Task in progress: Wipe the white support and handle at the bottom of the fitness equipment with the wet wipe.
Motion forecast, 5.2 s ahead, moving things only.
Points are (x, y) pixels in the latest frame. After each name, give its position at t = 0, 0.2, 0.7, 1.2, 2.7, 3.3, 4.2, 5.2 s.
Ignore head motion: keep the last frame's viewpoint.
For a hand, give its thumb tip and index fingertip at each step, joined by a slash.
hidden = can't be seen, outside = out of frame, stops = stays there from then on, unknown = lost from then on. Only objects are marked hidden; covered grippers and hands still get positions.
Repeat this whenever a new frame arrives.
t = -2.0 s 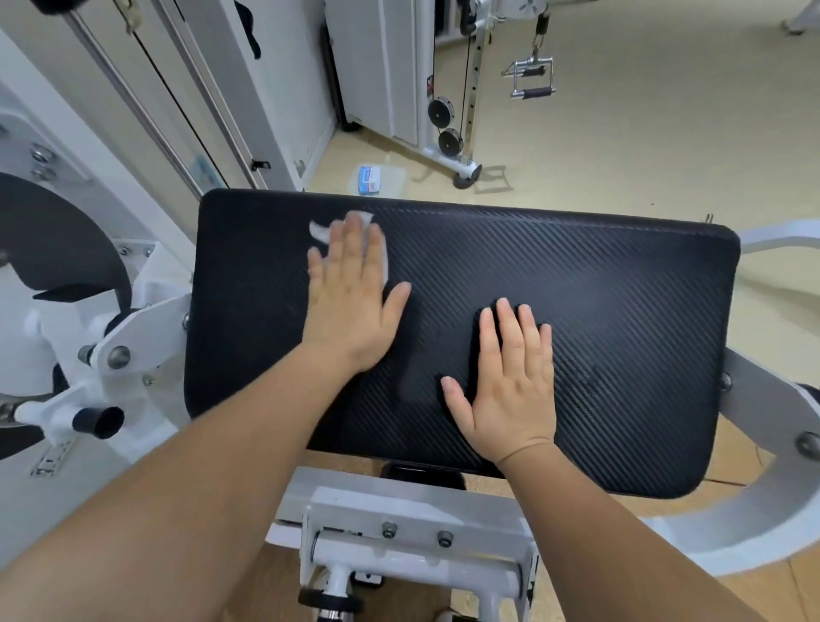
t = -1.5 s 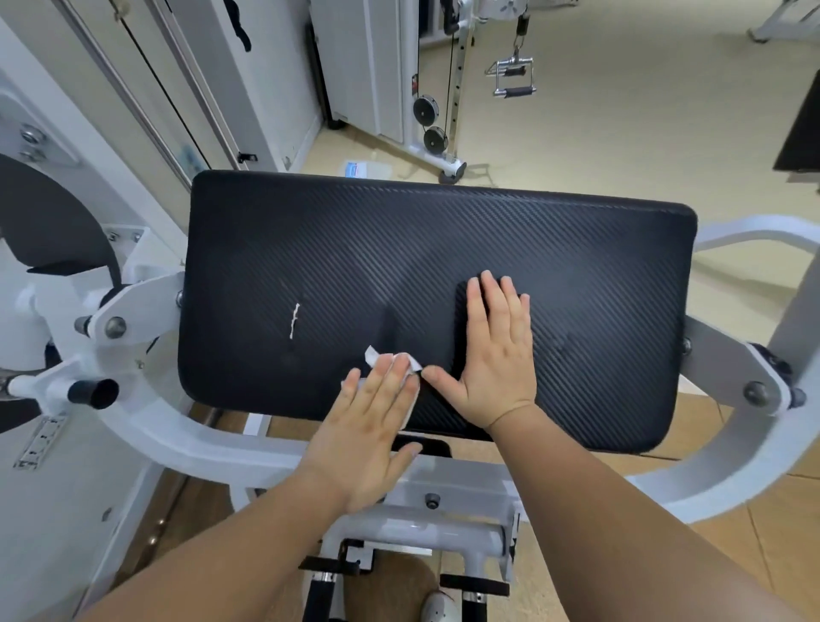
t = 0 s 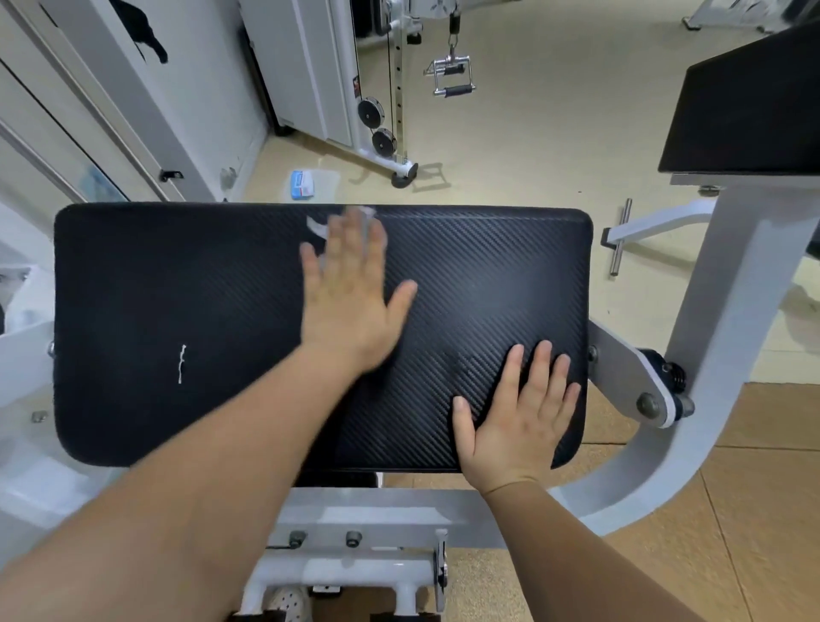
white wet wipe: (343, 228) (424, 220) (508, 218) (381, 344) (535, 410) (575, 269) (536, 475) outside
left hand: (406, 280)/(365, 220) (470, 286)/(445, 219) (522, 285)/(527, 222) (431, 414)/(405, 349) (562, 482)/(546, 412) (596, 327)/(597, 271) (556, 552)/(563, 484) outside/(256, 573)
right hand: (468, 391)/(527, 348) (468, 393)/(527, 350) (464, 398)/(521, 352) (467, 395)/(522, 349) (596, 405)/(599, 369) (588, 412)/(593, 386) (598, 423)/(601, 395) outside

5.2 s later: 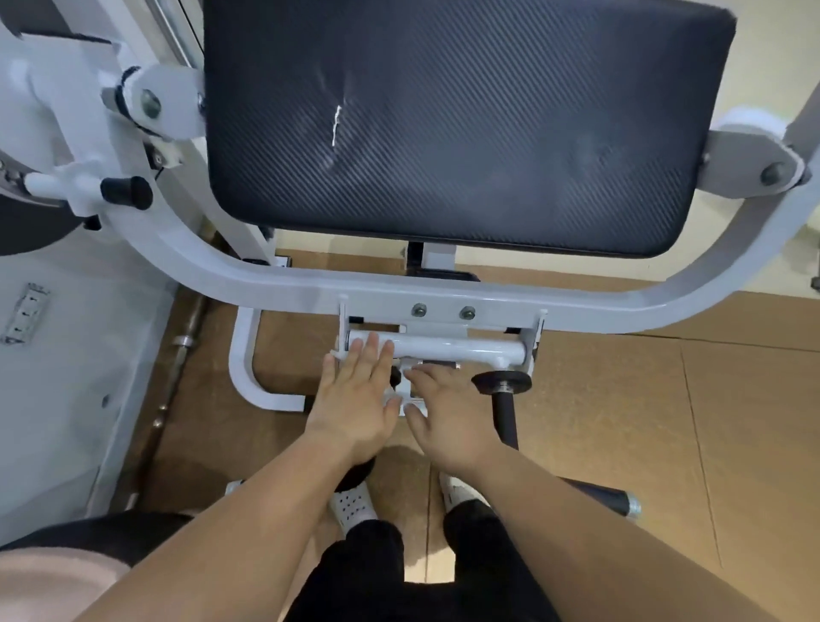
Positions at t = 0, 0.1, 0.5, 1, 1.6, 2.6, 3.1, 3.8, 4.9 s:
white wet wipe: (391, 372) (386, 368) (367, 377) (388, 359) (427, 349) (407, 335) (448, 339) (373, 333) (485, 343)
black L-shaped machine handle: (411, 402) (411, 402) (411, 402) (302, 480) (307, 479) (297, 483) (283, 486) (294, 487) (293, 489)
left hand: (397, 386)/(385, 335) (384, 385)/(376, 332) (369, 390)/(348, 341) (378, 394)/(330, 357) (375, 382)/(332, 355) stops
right hand: (406, 400)/(404, 368) (395, 387)/(395, 350) (379, 366)/(377, 363) (420, 366)/(412, 342) (423, 406)/(422, 345) (375, 392)/(399, 333) (393, 383)/(430, 326) (409, 368)/(368, 328) (464, 397)/(479, 331)

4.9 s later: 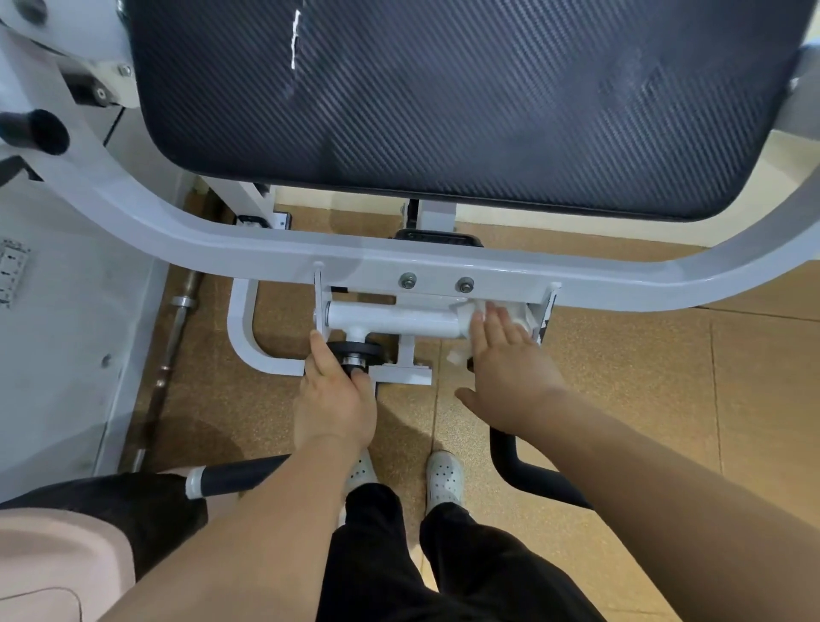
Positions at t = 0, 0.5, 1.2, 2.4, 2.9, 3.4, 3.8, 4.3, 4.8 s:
white wet wipe: (484, 321) (490, 333) (566, 342) (537, 348) (335, 331) (286, 345) (298, 356) (298, 356) (301, 348)
black L-shaped machine handle: (269, 471) (279, 449) (279, 449) (279, 449) (332, 452) (351, 453) stops
left hand: (352, 366)/(311, 327) (364, 375)/(321, 328) (522, 350)/(514, 260) (475, 340)/(496, 263) (288, 422)/(270, 419) (266, 427)/(262, 423) stops
right hand: (457, 380)/(479, 306) (471, 377)/(476, 312) (507, 323)/(556, 301) (496, 400)/(536, 320) (302, 393)/(338, 300) (287, 423)/(298, 345) (303, 393)/(296, 318) (305, 386)/(308, 319) (301, 414)/(316, 353)

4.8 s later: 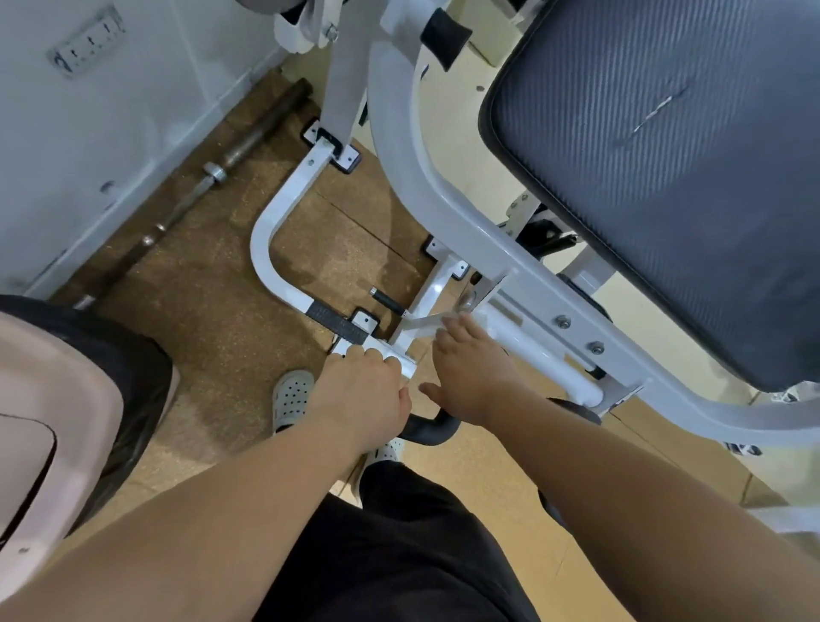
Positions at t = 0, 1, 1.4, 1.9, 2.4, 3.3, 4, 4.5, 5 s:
white wet wipe: (436, 323) (462, 378) (456, 390) (434, 427) (444, 425) (456, 396) (429, 427) (428, 411) (441, 414)
black L-shaped machine handle: (425, 431) (398, 418) (397, 418) (385, 415) (384, 415) (390, 415) (381, 413) (368, 404) (375, 403)
left hand: (404, 377)/(382, 372) (387, 367)/(369, 385) (384, 368)/(367, 383) (394, 375)/(365, 378) (394, 376)/(365, 379) (391, 373)/(372, 379) (309, 411)/(342, 394) (352, 427)/(357, 388) (352, 417)/(354, 399)
right hand: (418, 381)/(437, 332) (439, 418)/(466, 363) (431, 440)/(457, 375) (411, 490)/(431, 410) (414, 475)/(446, 403) (413, 438)/(448, 377) (354, 472)/(432, 406) (393, 418)/(449, 386) (413, 428)/(459, 383)

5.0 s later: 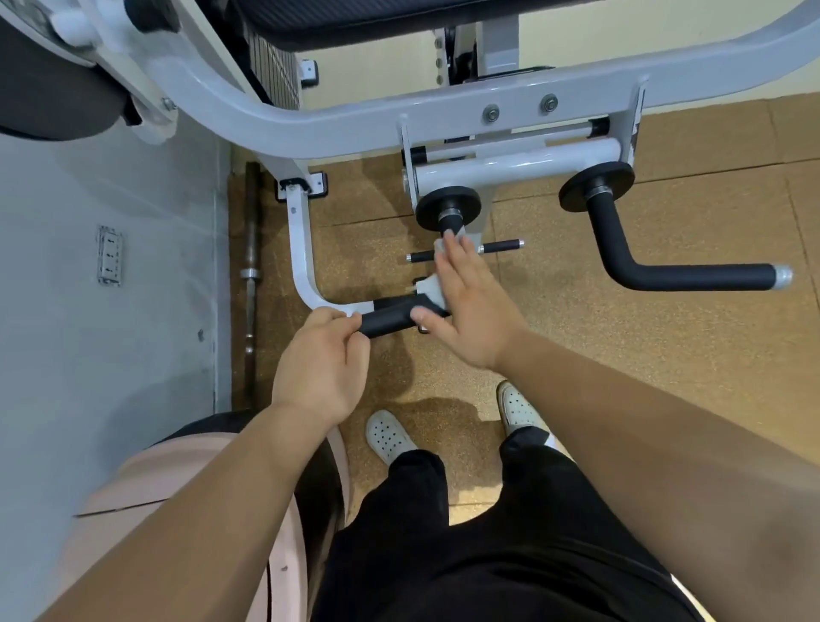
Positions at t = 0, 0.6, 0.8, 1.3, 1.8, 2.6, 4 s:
white wet wipe: (439, 280) (470, 291) (576, 251) (729, 266) (717, 268) (726, 269) (632, 270)
black L-shaped machine handle: (400, 317) (439, 304) stops
left hand: (352, 329)/(359, 320) (447, 328)/(427, 303) (555, 317)/(535, 268) (617, 309)/(627, 248) (603, 316)/(623, 252) (709, 340)/(725, 260) (649, 334)/(624, 242)
right hand: (414, 305)/(443, 245) (493, 312)/(478, 269) (588, 282)/(588, 229) (708, 314)/(749, 245) (689, 343)/(725, 255) (734, 336)/(778, 264) (656, 325)/(700, 232)

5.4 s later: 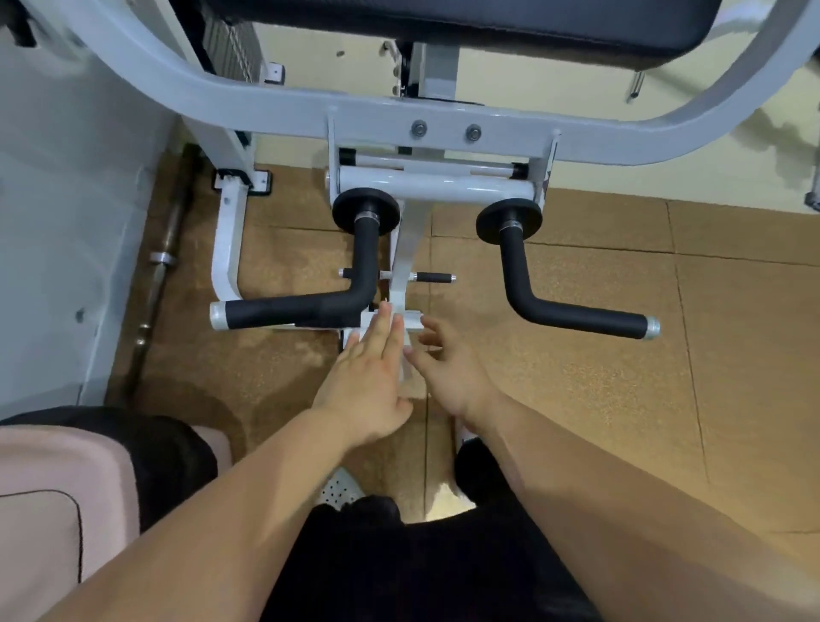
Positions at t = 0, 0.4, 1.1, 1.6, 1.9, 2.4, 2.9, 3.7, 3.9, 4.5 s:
white wet wipe: (405, 353) (404, 350) (396, 316) (404, 324) (414, 319) (421, 280) (422, 275) (436, 275) (431, 273) (422, 274)
left hand: (410, 387)/(395, 308) (404, 382)/(390, 325) (386, 311)/(377, 293) (388, 323)/(397, 319) (406, 325)/(403, 309) (409, 336)/(407, 310) stops
right hand: (399, 345)/(417, 318) (402, 343)/(401, 346) (400, 313)/(398, 305) (411, 316)/(411, 311) (425, 310)/(423, 308) (434, 270)/(428, 271) (411, 292)/(418, 271) (423, 300)/(431, 272) (422, 298)/(427, 272) (425, 295)/(420, 270)

